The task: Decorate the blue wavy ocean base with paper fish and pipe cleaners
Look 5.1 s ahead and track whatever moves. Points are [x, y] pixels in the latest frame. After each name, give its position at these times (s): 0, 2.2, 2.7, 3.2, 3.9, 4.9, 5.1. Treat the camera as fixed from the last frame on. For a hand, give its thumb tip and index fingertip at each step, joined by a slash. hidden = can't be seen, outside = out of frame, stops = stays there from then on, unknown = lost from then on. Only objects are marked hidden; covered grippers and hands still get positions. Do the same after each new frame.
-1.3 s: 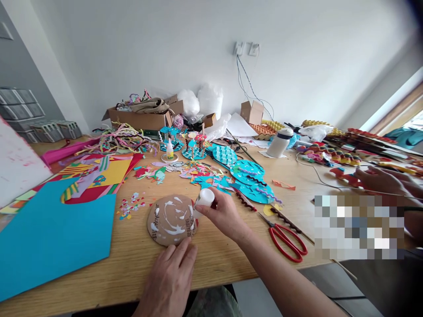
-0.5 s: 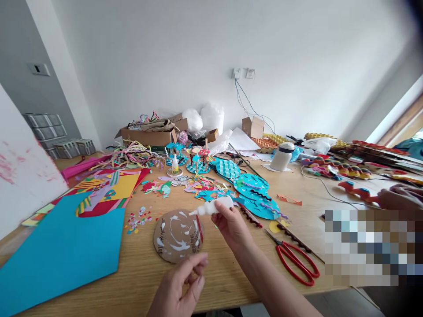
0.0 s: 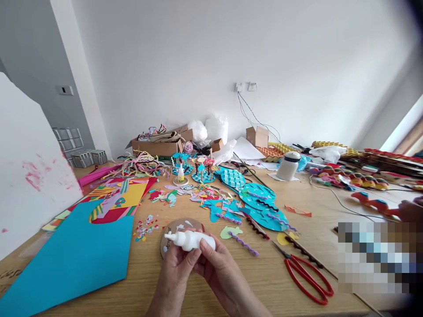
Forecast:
white glue bottle: [192, 240] [166, 173] stops
round cardboard disc: [181, 231] [181, 231] [181, 231] [181, 231] [184, 243] stops
thin wooden stick: [329, 271] [329, 271] [333, 274] [281, 273] [205, 272] [215, 263] [219, 260]
left hand: [198, 244]/[193, 229] [165, 170]/[160, 173] [163, 177]/[161, 178] [170, 276]/[180, 279] [182, 287]/[186, 272] [181, 269]/[188, 271] [192, 263]/[196, 266]
right hand: [201, 241]/[194, 235] [230, 224]/[223, 223] [337, 273]/[340, 283] unknown

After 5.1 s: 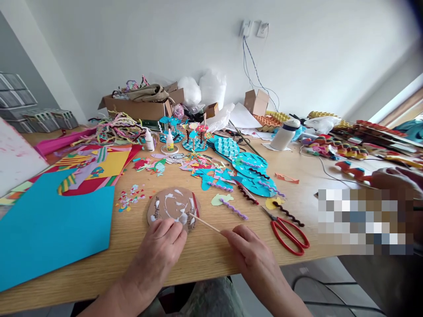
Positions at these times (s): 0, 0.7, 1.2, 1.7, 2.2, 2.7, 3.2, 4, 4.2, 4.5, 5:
round cardboard disc: [173, 211] [174, 209] [178, 208] [182, 208] [185, 208] stops
thin wooden stick: [209, 225] [212, 216] [215, 209] [219, 213] [217, 229] [220, 226] [217, 228] [225, 227] [220, 234] [223, 228] [226, 218]
left hand: [180, 232]/[185, 233] [180, 231]/[186, 235] [176, 226]/[182, 229] [174, 222]/[180, 228] [173, 223]/[179, 227] [172, 223]/[178, 227] [170, 221]/[177, 226] stops
right hand: [236, 243]/[220, 239] [235, 227]/[221, 226] [234, 218]/[221, 215] [240, 225]/[226, 222] [244, 242]/[228, 239] [246, 244]/[229, 239] [246, 239]/[229, 235] [249, 240]/[233, 238] [248, 248]/[233, 247] [250, 242]/[233, 240] [249, 230]/[234, 227]

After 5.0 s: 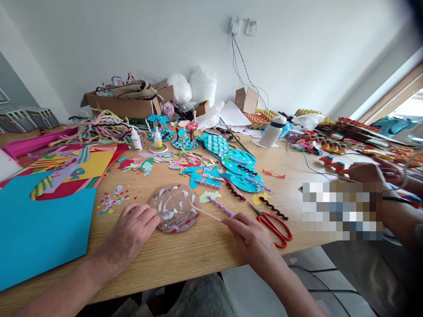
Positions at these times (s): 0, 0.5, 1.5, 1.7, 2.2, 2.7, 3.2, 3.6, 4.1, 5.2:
round cardboard disc: [174, 208] [174, 206] [171, 204] [171, 204] [171, 203] [171, 201] [171, 199] stops
thin wooden stick: [210, 216] [209, 216] [204, 223] [202, 225] [206, 212] [207, 206] [202, 212] [196, 218] stops
left hand: [153, 219]/[159, 224] [194, 230]/[196, 229] [173, 236]/[182, 227] [174, 236]/[182, 226] [174, 232]/[179, 229] [187, 224]/[188, 223] [167, 228]/[178, 220] [164, 230]/[176, 220] [161, 230]/[172, 221] [157, 231]/[170, 222]
right hand: [234, 226]/[220, 224] [232, 226]/[220, 226] [229, 234]/[215, 234] [228, 234]/[214, 234] [227, 219]/[215, 220] [227, 215]/[216, 215] [222, 221]/[211, 221] [222, 227]/[209, 226] [222, 225]/[209, 225] [222, 229]/[209, 228]

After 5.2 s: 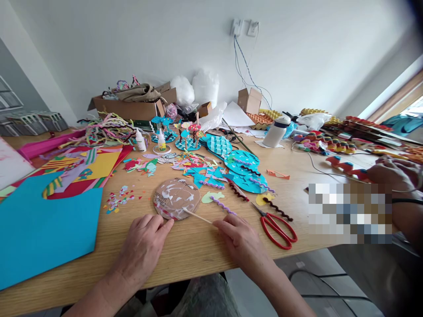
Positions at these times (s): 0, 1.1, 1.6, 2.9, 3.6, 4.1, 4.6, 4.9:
thin wooden stick: [202, 218] [206, 218] [205, 218] [191, 216] [206, 201] [206, 200] [200, 196] [196, 210]
left hand: [161, 230]/[173, 221] [162, 229]/[173, 221] [161, 229]/[173, 221] [161, 230]/[173, 221] [188, 223]/[192, 223] [191, 212]/[193, 215] [171, 220]/[179, 212] [170, 222]/[178, 214]
right hand: [225, 229]/[212, 228] [232, 230]/[217, 227] [229, 231]/[216, 229] [217, 225]/[204, 226] [227, 212]/[216, 209] [226, 212]/[216, 208] [217, 204]/[209, 203] [215, 218]/[206, 219]

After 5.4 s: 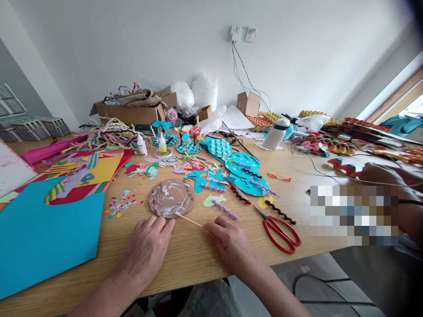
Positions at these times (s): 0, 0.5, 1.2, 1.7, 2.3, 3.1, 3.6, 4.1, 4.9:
thin wooden stick: [192, 221] [195, 217] [194, 220] [185, 219] [198, 208] [201, 209] [193, 217] [190, 218] [200, 201]
left hand: [165, 231]/[174, 223] [160, 236]/[170, 228] [159, 240]/[169, 233] [159, 242]/[169, 235] [168, 237]/[177, 228] [182, 225]/[184, 219] [157, 238]/[164, 237] [152, 247]/[160, 242] [171, 237]/[179, 231]
right hand: [215, 229]/[204, 231] [216, 228]/[205, 229] [218, 232]/[208, 232] [206, 233]/[196, 235] [217, 219]/[209, 222] [221, 217]/[211, 218] [215, 224]/[207, 228] [211, 227]/[202, 229] [217, 209]/[209, 209]

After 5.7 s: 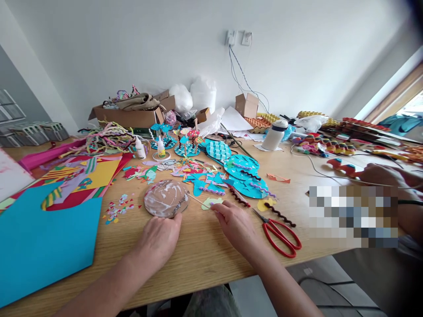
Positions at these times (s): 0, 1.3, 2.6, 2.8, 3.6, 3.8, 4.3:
thin wooden stick: [200, 202] [189, 218] [181, 194] [175, 202] [173, 199] [170, 206] [167, 199]
left hand: [176, 223]/[178, 221] [155, 238]/[161, 223] [150, 241]/[159, 226] stops
right hand: [217, 210]/[210, 212] [208, 232]/[198, 234] [195, 198]/[190, 201] [192, 203]/[185, 204] [192, 201]/[182, 203] [190, 203]/[181, 207] [186, 198]/[179, 202]

